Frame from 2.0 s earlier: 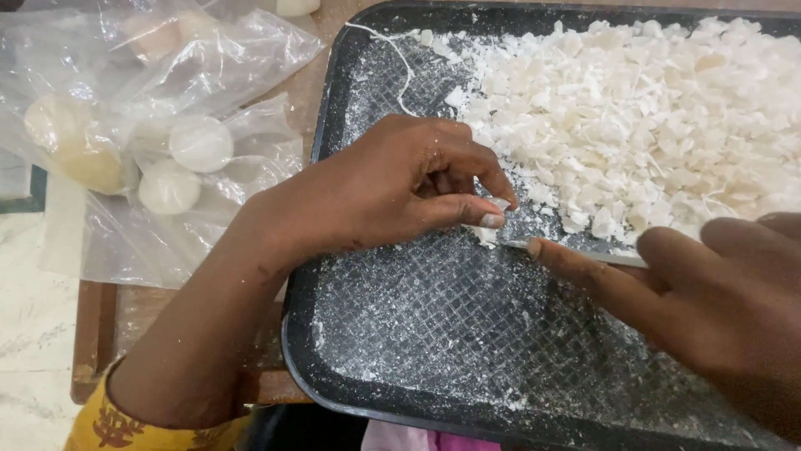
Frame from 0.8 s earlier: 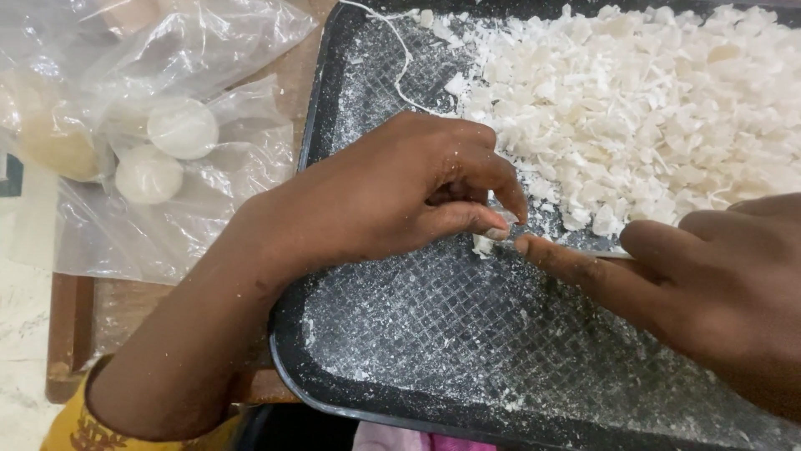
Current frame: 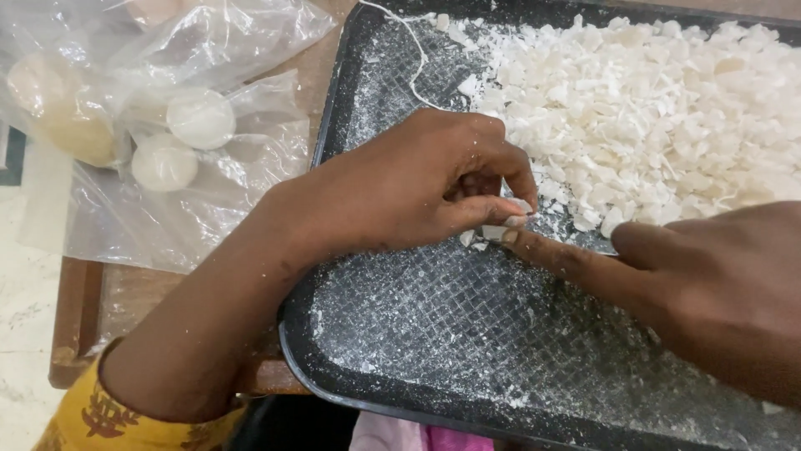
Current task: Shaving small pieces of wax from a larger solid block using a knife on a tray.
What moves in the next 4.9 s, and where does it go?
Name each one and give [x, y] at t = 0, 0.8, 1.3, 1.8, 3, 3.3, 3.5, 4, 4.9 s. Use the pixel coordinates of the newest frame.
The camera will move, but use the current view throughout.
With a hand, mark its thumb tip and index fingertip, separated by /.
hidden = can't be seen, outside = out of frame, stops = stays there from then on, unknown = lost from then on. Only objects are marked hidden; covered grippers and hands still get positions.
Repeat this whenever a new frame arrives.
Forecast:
small translucent white wax block: [513, 213] [503, 218] [505, 221] [514, 229] [511, 220] [515, 223] [515, 227] [510, 225] [521, 217]
small metal knife: [588, 248] [577, 252] [580, 254] [557, 254] [577, 252] [572, 255] [563, 259] [551, 261] [583, 266]
left hand: [513, 223]/[525, 197] [495, 240]/[539, 199] [497, 246]/[532, 206] [509, 260]/[540, 218] [504, 232]/[532, 210] [510, 234]/[538, 212] [510, 234]/[541, 218] [504, 230]/[528, 218] [532, 235]/[519, 214]
right hand: [633, 291]/[532, 259] [676, 309]/[630, 259] [671, 316]/[608, 259] [631, 298]/[624, 272] [667, 301]/[621, 255] [663, 309]/[614, 254] [646, 310]/[608, 265] [628, 315]/[632, 296] [653, 321]/[635, 281]

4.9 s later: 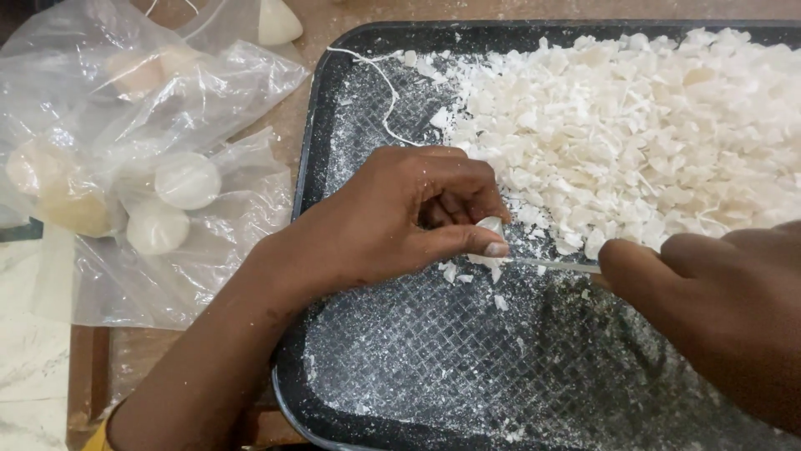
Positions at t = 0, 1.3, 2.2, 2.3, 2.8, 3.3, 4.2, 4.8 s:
small translucent white wax block: [491, 231] [494, 234] [505, 225] [505, 226] [511, 224] [506, 231] [502, 222] [502, 235]
small metal knife: [573, 267] [536, 266] [570, 292] [580, 268] [565, 261] [550, 261] [565, 281] [554, 252]
left hand: [501, 248]/[490, 227] [506, 242]/[490, 232] [521, 237]/[512, 211] [523, 232]/[513, 210] [503, 229]/[546, 204] [501, 236]/[515, 223] [500, 233]/[515, 209] [486, 252]/[514, 213]
right hand: [645, 317]/[626, 278] [605, 302]/[602, 279] [642, 331]/[622, 307] [643, 301]/[623, 279] [629, 291]/[611, 263] [622, 311]/[626, 279] [631, 328]/[625, 304] [664, 305]/[602, 246]

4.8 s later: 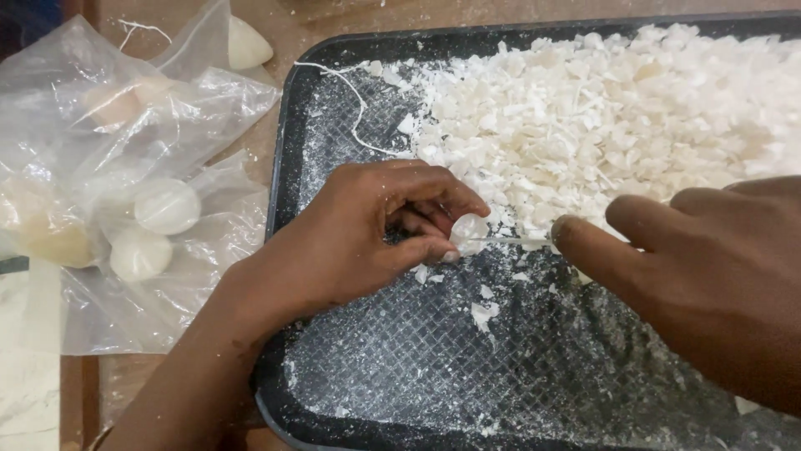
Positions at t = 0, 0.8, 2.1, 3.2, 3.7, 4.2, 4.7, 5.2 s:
small translucent white wax block: [469, 232] [479, 239] [481, 245] [482, 248] [485, 239] [476, 235] [468, 244] [457, 235]
small metal knife: [536, 243] [524, 246] [541, 237] [520, 251] [559, 271] [555, 244] [527, 244] [522, 249]
left hand: [454, 250]/[480, 209] [460, 253]/[490, 216] [470, 276]/[486, 229] [481, 255]/[494, 235] [474, 265]/[508, 229] [462, 248]/[494, 223] [454, 260]/[485, 217] [455, 264]/[470, 230]
right hand: [647, 290]/[583, 234] [639, 285]/[567, 232] [614, 265]/[592, 218] [598, 256]/[622, 232] [608, 305]/[619, 274] [653, 258]/[560, 215] [656, 281]/[564, 242] [662, 282]/[572, 264]

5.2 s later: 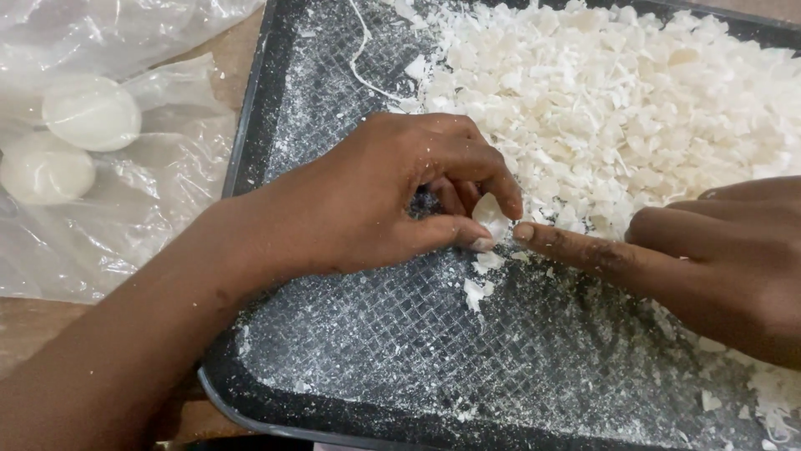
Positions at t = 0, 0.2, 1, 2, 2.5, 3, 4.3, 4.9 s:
small translucent white wax block: [491, 217] [470, 223] [447, 232] [453, 225] [452, 218] [456, 162] [440, 124] [442, 138]
small metal knife: [515, 239] [515, 241] [554, 242] [531, 242] [560, 271] [548, 197] [464, 252] [514, 221]
left hand: [485, 248]/[505, 213] [487, 274]/[482, 229] [480, 267]/[484, 227] [484, 267]/[477, 227] [479, 272]/[490, 218] [510, 191]/[497, 147] [437, 124]/[424, 119] [438, 120]/[457, 114]
right hand: [639, 283]/[558, 258] [621, 277]/[568, 224] [623, 291]/[572, 237] [596, 275]/[544, 239] [629, 315]/[594, 262] [617, 270]/[601, 220] [551, 319]/[480, 299] [580, 219]/[532, 196]

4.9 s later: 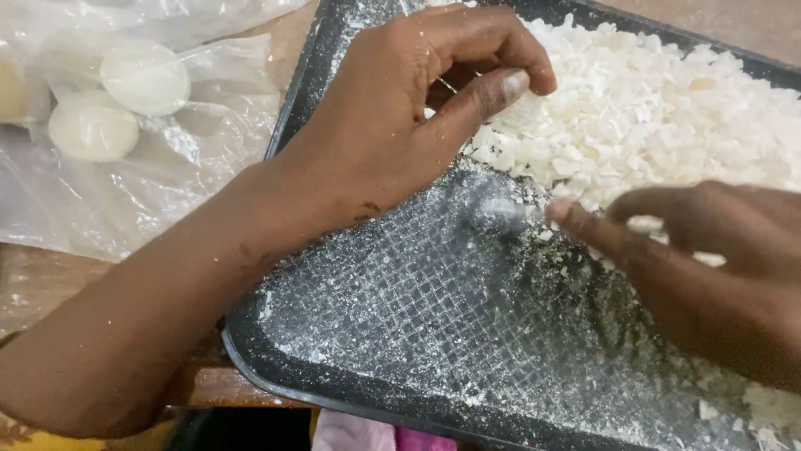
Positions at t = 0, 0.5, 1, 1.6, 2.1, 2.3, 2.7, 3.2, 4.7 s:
small translucent white wax block: [519, 106] [529, 172] [546, 185] [532, 195] [542, 195] [538, 197] [535, 200] [531, 200] [522, 186]
small metal knife: [551, 215] [590, 181] [567, 198] [533, 219] [539, 216] [536, 219] [576, 222] [530, 216] [530, 199]
left hand: [521, 86]/[539, 84] [519, 158]/[548, 149] [546, 193]/[544, 172] [527, 218]/[555, 178] [525, 208]/[541, 177] [519, 196]/[534, 178] [521, 201]/[527, 185] [519, 202]/[521, 188] [512, 197]/[517, 178]
right hand: [620, 218]/[573, 192] [634, 215]/[601, 174] [635, 240]/[593, 189] [641, 257]/[562, 229] [652, 273]/[570, 231] [651, 275]/[572, 239] [639, 270]/[566, 242] [631, 252]/[561, 227] [596, 253]/[540, 206]

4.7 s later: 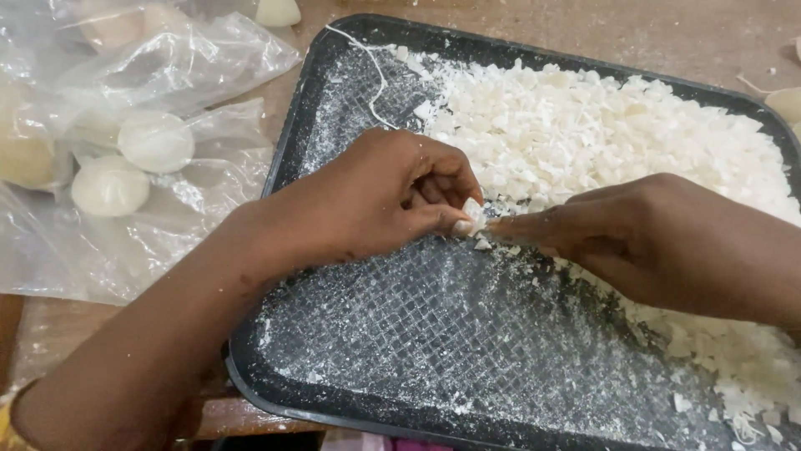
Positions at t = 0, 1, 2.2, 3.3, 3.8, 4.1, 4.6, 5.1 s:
small translucent white wax block: [473, 215] [465, 176] [483, 237] [484, 233] [481, 230] [480, 229] [486, 229] [480, 228]
small metal knife: [491, 225] [523, 195] [565, 260] [588, 264] [529, 257] [592, 300] [644, 257] [632, 263]
left hand: [465, 226]/[470, 209] [466, 183]/[465, 164] [482, 245]/[498, 222] [482, 236]/[496, 222] [480, 233]/[485, 211] [476, 223]/[482, 214] [473, 232]/[477, 216] [465, 232]/[482, 213]
right hand: [554, 268]/[501, 231] [616, 257]/[552, 217] [617, 304]/[524, 281] [632, 295]/[575, 271] [569, 289]/[494, 281] [645, 339]/[566, 306] [675, 273]/[587, 244] [643, 309]/[561, 260]

